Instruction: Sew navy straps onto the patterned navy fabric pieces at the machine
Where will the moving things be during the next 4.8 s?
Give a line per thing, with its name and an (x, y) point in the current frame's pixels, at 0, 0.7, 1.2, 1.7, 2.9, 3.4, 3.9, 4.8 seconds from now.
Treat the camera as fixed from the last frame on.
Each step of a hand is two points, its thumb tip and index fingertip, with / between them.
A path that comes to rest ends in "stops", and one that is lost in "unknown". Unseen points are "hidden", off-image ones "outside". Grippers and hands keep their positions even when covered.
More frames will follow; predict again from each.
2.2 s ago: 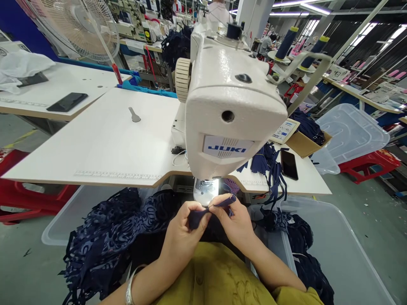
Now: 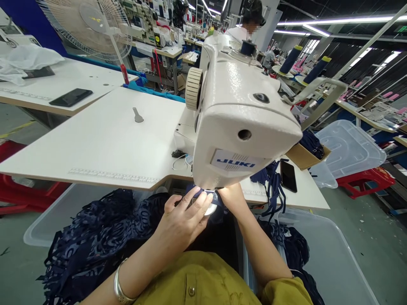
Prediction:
patterned navy fabric piece: (215, 217) (215, 215) (214, 212) (208, 230) (211, 234) (210, 247) (207, 225) (214, 219)
left hand: (207, 214)/(213, 200) (207, 213)/(213, 199) (208, 212)/(212, 199) (205, 215)/(213, 203) (208, 235)/(208, 227) (212, 256)/(212, 219) (196, 214)/(213, 205) (197, 207)/(210, 196)
right hand: (216, 181)/(213, 183) (214, 180)/(211, 181) (222, 187)/(220, 189) unknown

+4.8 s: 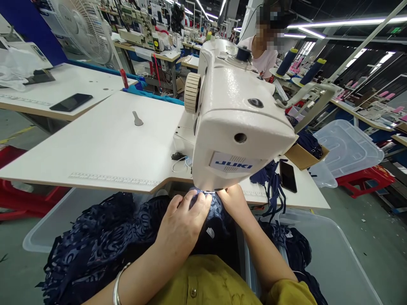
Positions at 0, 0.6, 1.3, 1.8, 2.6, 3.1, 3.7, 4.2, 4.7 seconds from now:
patterned navy fabric piece: (215, 220) (215, 218) (216, 218) (212, 219) (212, 222) (210, 218) (211, 215) (233, 261) (220, 250)
left hand: (197, 209)/(210, 197) (198, 208)/(209, 197) (208, 212)/(210, 197) (197, 216)/(212, 202) (199, 214)/(210, 201) (193, 216)/(208, 202) (195, 220)/(216, 200) (225, 242)/(229, 215) unknown
right hand: (219, 185)/(222, 192) (218, 186)/(222, 193) (219, 186)/(222, 191) (218, 190)/(219, 191) (220, 189)/(218, 187) (219, 188)/(218, 187) (213, 200)/(218, 211) (240, 236)/(229, 234) (271, 190)/(273, 193)

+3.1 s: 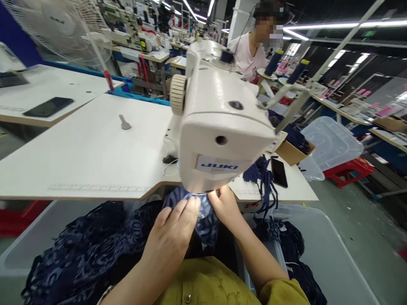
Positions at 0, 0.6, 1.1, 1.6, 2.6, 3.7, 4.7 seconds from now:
patterned navy fabric piece: (203, 220) (205, 218) (227, 262) (214, 253) (191, 237) (196, 234) (202, 225)
navy strap: hidden hidden hidden (266, 184) (220, 186) (215, 191) hidden
left hand: (186, 221)/(201, 204) (188, 225)/(208, 203) (219, 243)/(222, 216) unknown
right hand: (211, 189)/(211, 189) (207, 202)/(212, 212) (233, 237)/(223, 235) (264, 188)/(265, 190) (213, 192)/(215, 188) (210, 192)/(210, 189) (206, 185)/(206, 183)

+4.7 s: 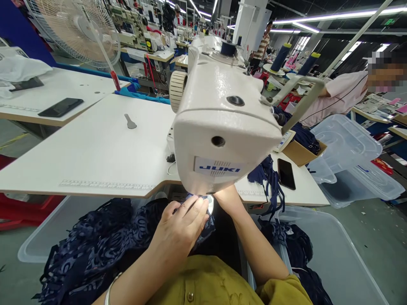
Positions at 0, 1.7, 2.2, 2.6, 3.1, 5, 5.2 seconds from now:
patterned navy fabric piece: (203, 227) (208, 221) (207, 226) (210, 225) (208, 222) (209, 260) (198, 233)
left hand: (205, 214)/(212, 204) (205, 220)/(213, 203) (208, 216)/(211, 202) (209, 215)/(211, 201) (202, 220)/(209, 205) (200, 238)/(195, 222) (193, 220)/(196, 206)
right hand: (209, 185)/(209, 183) (206, 180)/(205, 181) (208, 180)/(203, 178) (209, 182)/(205, 179) (206, 179)/(202, 178) (204, 239)/(203, 232) (202, 204)/(209, 204)

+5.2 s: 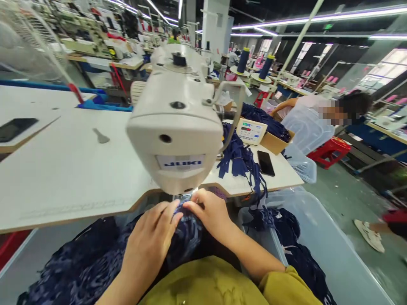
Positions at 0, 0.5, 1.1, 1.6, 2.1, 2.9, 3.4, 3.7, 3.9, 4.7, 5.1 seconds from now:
patterned navy fabric piece: (184, 233) (190, 229) (194, 227) (197, 221) (200, 215) (176, 210) (184, 201) (188, 197) (184, 199) (173, 208) (176, 208)
left hand: (177, 221)/(180, 208) (188, 217)/(194, 202) (190, 215)/(193, 200) (188, 215)/(188, 201) (208, 230)/(193, 203) (176, 224)/(193, 210) unknown
right hand: (185, 205)/(193, 204) (198, 194)/(200, 193) (198, 192)/(199, 193) (216, 196)/(218, 199) (225, 197)/(231, 203) (199, 200)/(195, 193) unknown

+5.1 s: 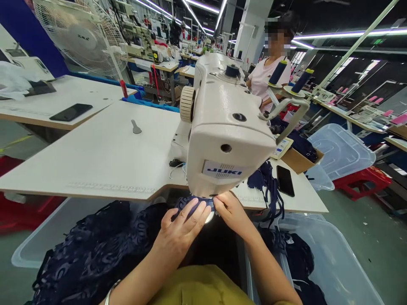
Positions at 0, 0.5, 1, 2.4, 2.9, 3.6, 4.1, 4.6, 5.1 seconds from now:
patterned navy fabric piece: (194, 208) (192, 208) (193, 206) (192, 244) (208, 239) (195, 261) (191, 271) (200, 268) (199, 267)
left hand: (196, 225)/(212, 211) (195, 224)/(210, 210) (195, 225)/(209, 209) (146, 241)/(138, 250) unknown
right hand: (215, 199)/(214, 207) (215, 198)/(218, 209) (216, 198)/(217, 209) (248, 221)/(247, 223) (304, 205)/(303, 202) (212, 226)/(208, 224) (201, 233)/(194, 224) (212, 235)/(203, 233) (204, 243)/(201, 240)

